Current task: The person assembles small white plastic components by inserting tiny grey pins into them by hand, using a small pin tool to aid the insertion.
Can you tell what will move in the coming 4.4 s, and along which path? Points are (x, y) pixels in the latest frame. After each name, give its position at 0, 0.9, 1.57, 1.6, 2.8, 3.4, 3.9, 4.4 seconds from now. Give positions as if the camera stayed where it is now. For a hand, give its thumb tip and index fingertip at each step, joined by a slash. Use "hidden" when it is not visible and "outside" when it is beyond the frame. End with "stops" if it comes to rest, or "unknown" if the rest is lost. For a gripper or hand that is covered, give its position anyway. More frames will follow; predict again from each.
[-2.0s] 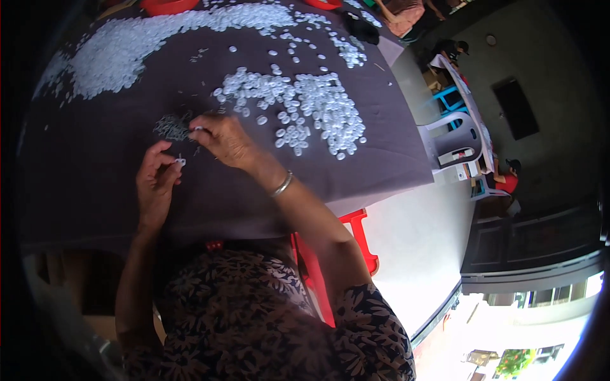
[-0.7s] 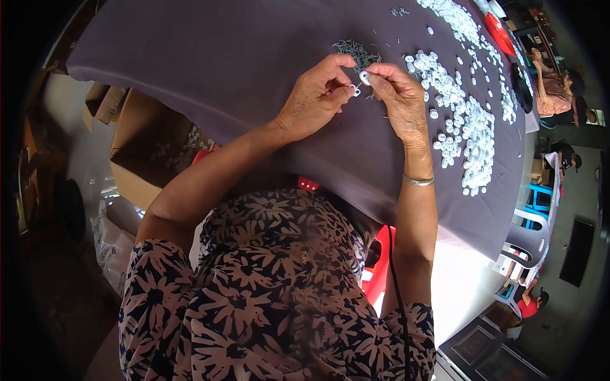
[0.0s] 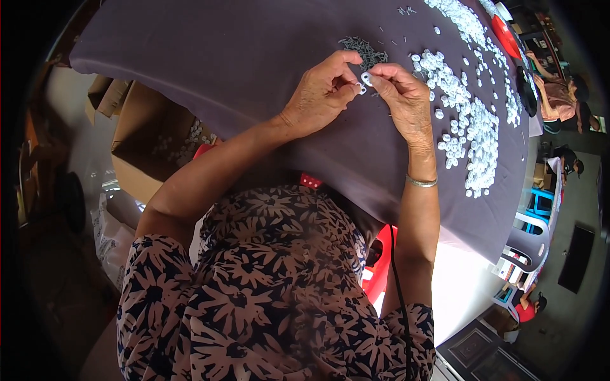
small white plastic housing: (361, 89) (361, 83) (363, 84) (362, 84) (354, 101) (324, 60) (306, 52) (289, 45)
left hand: (357, 88)/(360, 64) (357, 86)/(355, 61) (357, 75)/(356, 59) (357, 76)/(356, 59) (351, 92)/(369, 77) (318, 54)/(321, 51) (319, 40)/(325, 28) (343, 76)/(349, 63)
right hand: (372, 78)/(370, 72) (362, 93)/(364, 80) (364, 89)/(369, 77) (364, 90)/(368, 77) (345, 100)/(361, 102) (344, 86)/(365, 90) (438, 109)/(445, 113) (436, 104)/(437, 106)

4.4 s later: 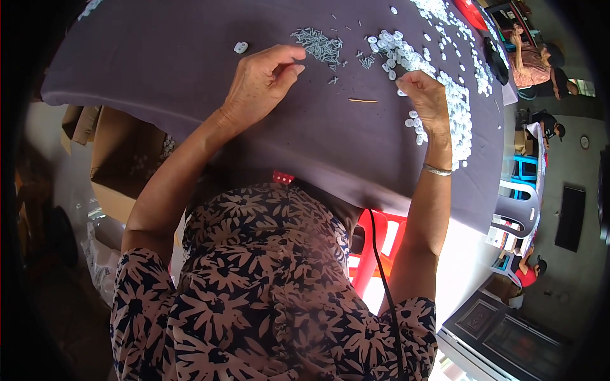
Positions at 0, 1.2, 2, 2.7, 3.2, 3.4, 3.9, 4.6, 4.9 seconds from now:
small white plastic housing: (401, 91) (317, 79) (321, 80) (309, 72) (311, 77) (313, 77) (315, 79) (313, 72) (311, 69)
left hand: (298, 69)/(302, 55) (314, 82)/(314, 54) (312, 77)/(322, 56) (309, 77)/(313, 66) (307, 77)/(314, 71) (309, 76)/(315, 72) (313, 78)/(319, 74) (310, 73)/(315, 62) (307, 69)/(310, 55)
right hand: (399, 83)/(400, 84) (324, 73)/(320, 72) (328, 70)/(319, 76) (315, 74)/(317, 76) (342, 72)/(340, 72) (373, 67)/(373, 64) (368, 66)/(370, 63) (330, 61)/(324, 57) (321, 59)/(318, 55)

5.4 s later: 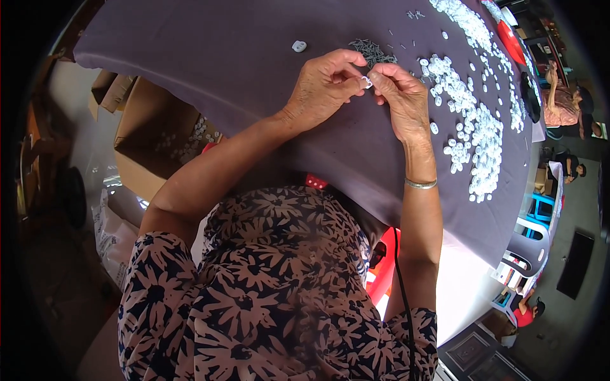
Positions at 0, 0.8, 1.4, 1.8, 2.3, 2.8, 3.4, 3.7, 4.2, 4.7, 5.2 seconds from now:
small white plastic housing: (367, 82) (357, 80) (358, 77) (359, 74) (345, 54) (364, 82) stops
left hand: (362, 83)/(366, 66) (357, 77)/(357, 61) (356, 76)/(357, 66) (356, 73)/(356, 58) (343, 54)/(339, 39) (362, 79)/(362, 64) (362, 88)/(365, 69) (361, 88)/(364, 67) (361, 86)/(364, 64) (362, 83)/(363, 56) (365, 82)/(366, 56)
right hand: (373, 75)/(370, 73) (362, 72)/(363, 73) (445, 123)/(445, 120) (442, 121)/(440, 119) (362, 88)/(361, 81) (378, 80)/(378, 79) (379, 77)/(377, 80) (375, 79)/(376, 82) (374, 76)/(373, 80) (371, 74)/(372, 79) (428, 81)/(418, 79)

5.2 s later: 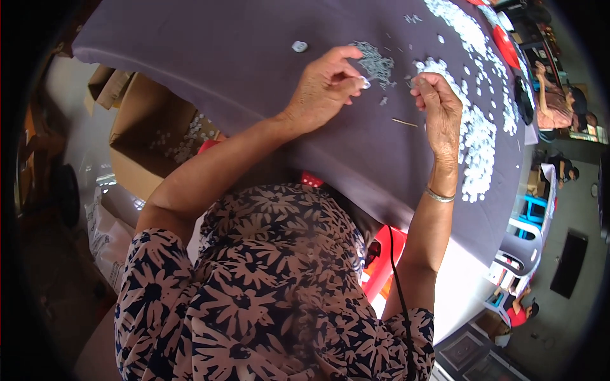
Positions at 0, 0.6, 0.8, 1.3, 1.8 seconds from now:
white plastic cap: (427, 127) (426, 127) (425, 127) (388, 74) (373, 68)
right hand: (423, 81)/(413, 80) (427, 129)/(431, 123) (425, 130)/(430, 126) (392, 74)/(386, 70) (380, 64)/(374, 61)

